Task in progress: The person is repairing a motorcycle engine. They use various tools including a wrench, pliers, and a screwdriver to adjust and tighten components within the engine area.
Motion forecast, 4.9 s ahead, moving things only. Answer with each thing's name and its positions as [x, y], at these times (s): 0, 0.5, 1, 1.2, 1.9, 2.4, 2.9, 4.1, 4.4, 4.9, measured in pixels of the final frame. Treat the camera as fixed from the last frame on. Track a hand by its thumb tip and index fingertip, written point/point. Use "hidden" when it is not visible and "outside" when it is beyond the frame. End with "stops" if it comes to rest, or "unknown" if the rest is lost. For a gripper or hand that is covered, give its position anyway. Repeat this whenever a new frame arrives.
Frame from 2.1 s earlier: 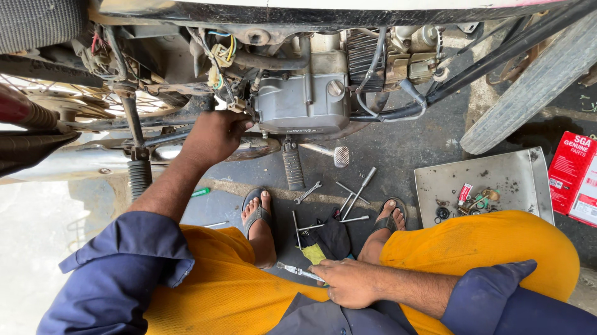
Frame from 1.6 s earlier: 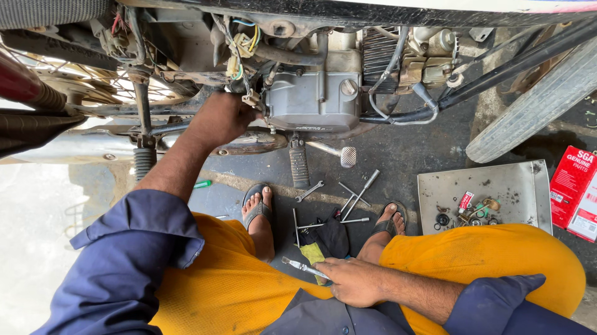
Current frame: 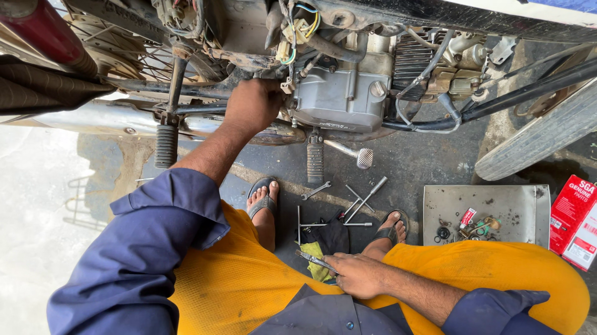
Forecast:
red-handled metal pliers: [320, 262] [321, 258] [323, 245] [336, 228] [333, 175] [335, 170] stops
red-handled screwdriver: hidden hidden hidden hidden hidden [170, 210] [180, 207] [338, 196] [313, 191] [367, 194]
left hand: [282, 97]/[283, 93] [286, 107]/[283, 115] [291, 111]/[290, 114] [291, 110]/[288, 113] [291, 112]/[290, 113] [181, 193]/[191, 192] [212, 183]/[203, 186] [341, 218]/[342, 215] [318, 201]/[322, 197] [305, 204]/[325, 188]
right hand: [341, 279]/[326, 258] [344, 275]/[331, 253] [342, 259]/[333, 243] [345, 241]/[344, 227] [327, 214]/[324, 185] [322, 222]/[320, 211] [317, 229]/[315, 220] [346, 231]/[325, 204] [351, 241]/[331, 240] [394, 205]/[372, 186]

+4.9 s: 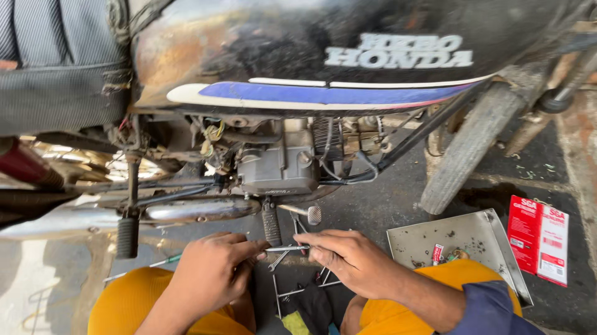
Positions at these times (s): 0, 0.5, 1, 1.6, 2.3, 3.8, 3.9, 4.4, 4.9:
red-handled screwdriver: [294, 248] [284, 261] [290, 267] [306, 302] [277, 273] [255, 217] [254, 217] [253, 219] [244, 224]
left hand: [243, 268]/[259, 250] [246, 275]/[260, 263] [247, 276]/[264, 267] [261, 309]/[283, 289] [254, 283]/[261, 270] [230, 184]/[230, 177] [229, 184]/[230, 178] [230, 185]/[230, 181] [223, 183]/[225, 180]
right hand: [313, 252]/[298, 240] [307, 274]/[294, 257] [304, 266]/[292, 272] [305, 288]/[301, 308] [296, 285]/[283, 265] [271, 232]/[267, 213] [270, 232]/[266, 213] [266, 230]/[266, 213] [253, 232]/[256, 219]

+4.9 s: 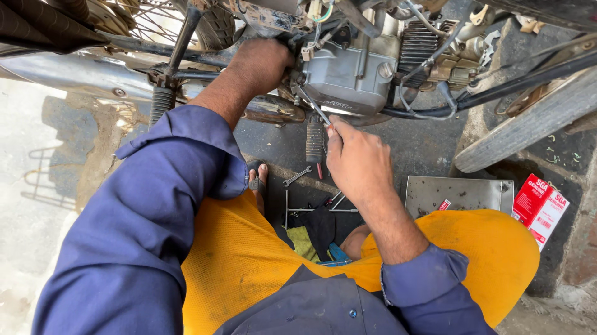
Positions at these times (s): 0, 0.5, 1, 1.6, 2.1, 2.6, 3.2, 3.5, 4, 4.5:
red-handled screwdriver: [326, 120] [321, 128] [281, 145] [322, 138] [318, 137] [312, 124] [310, 174] [333, 239] [333, 249] [334, 264]
left hand: [281, 73]/[282, 71] [276, 73]/[279, 70] [270, 90]/[267, 85] [290, 95]/[281, 90] [290, 94]/[279, 92] [288, 96]/[280, 91] [286, 79]/[280, 70] [289, 77]/[286, 76] [288, 59]/[289, 74] [291, 63]/[281, 62]
right hand: [332, 131]/[332, 119] [323, 143]/[328, 126] [287, 162]/[290, 143] [321, 167]/[326, 140] [320, 167]/[326, 138] [307, 148]/[313, 119] [327, 197]/[321, 176] [344, 251]/[336, 235] [355, 265]/[344, 251] [351, 265]/[342, 254]

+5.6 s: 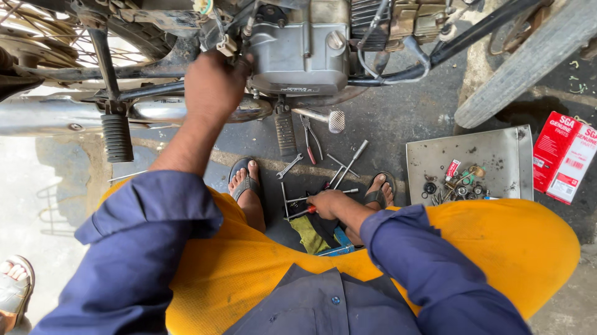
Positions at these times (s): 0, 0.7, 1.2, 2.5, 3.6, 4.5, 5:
red-handled metal pliers: [311, 139] [304, 132] [296, 165] [280, 72] [269, 40] [309, 52] [285, 26]
red-handled screwdriver: [307, 211] [290, 182] stops
left hand: [248, 57]/[235, 66] [246, 51]/[246, 43] [241, 54]/[238, 44] [277, 53]/[290, 71] [282, 38]/[294, 51] [285, 202]/[284, 199] [299, 151]/[293, 155]
right hand: [318, 214]/[306, 202] [296, 152]/[311, 115] [309, 174]/[300, 180] [307, 113]/[286, 93] [316, 87]/[304, 42] [320, 60]/[324, 50] [322, 58]/[315, 23]

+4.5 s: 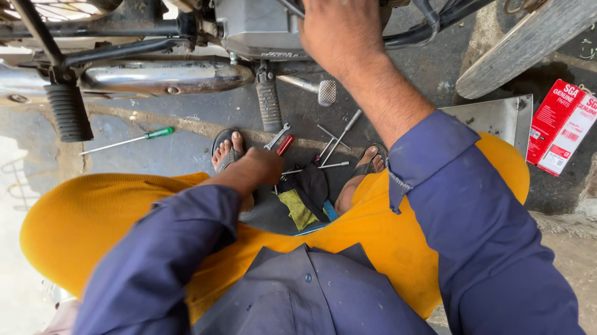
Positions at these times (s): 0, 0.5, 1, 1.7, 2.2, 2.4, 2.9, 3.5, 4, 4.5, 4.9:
red-handled metal pliers: [291, 7] outside outside outside [259, 4] [249, 8] [246, 5] [242, 1] outside outside outside
small open-end wrench: [277, 137] [265, 133] [252, 129] [255, 130] hidden hidden hidden hidden hidden hidden outside
left hand: [271, 177]/[270, 173] [286, 123]/[279, 126] [285, 119]/[272, 115] [270, 129]/[263, 131] [267, 135]/[258, 136] [284, 119]/[274, 120] [295, 115]/[284, 115] [283, 123]/[271, 123] [281, 125]/[269, 126] [242, 151]/[251, 146] [193, 16]/[183, 26]
right hand: [307, 17]/[311, 4] [308, 14]/outside [305, 30]/outside [307, 45]/outside [290, 41]/outside [281, 24]/outside [265, 20]/outside [274, 28]/outside [298, 38]/outside [306, 38]/outside [304, 40]/outside

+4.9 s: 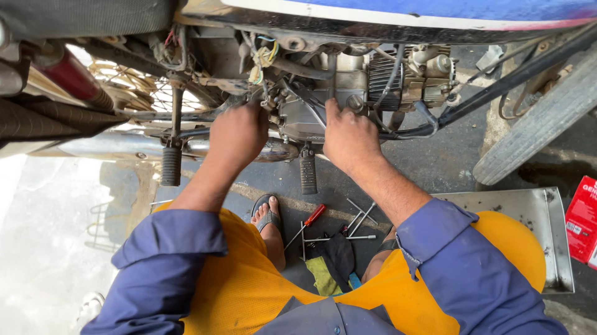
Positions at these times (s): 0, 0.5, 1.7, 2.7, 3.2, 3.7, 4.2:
small open-end wrench: [256, 96] [270, 91] hidden hidden hidden hidden hidden
left hand: [268, 114]/[260, 119] [263, 109]/[262, 98] [274, 103]/[292, 110] [278, 101]/[289, 109] [270, 101]/[267, 117] [287, 103]/[306, 111] [300, 131]/[312, 134]
right hand: [339, 132]/[336, 101] [338, 134]/[338, 99] [337, 134]/[336, 101] [336, 136]/[337, 101] [336, 136]/[337, 101] [336, 139]/[336, 103] [329, 142]/[336, 102]

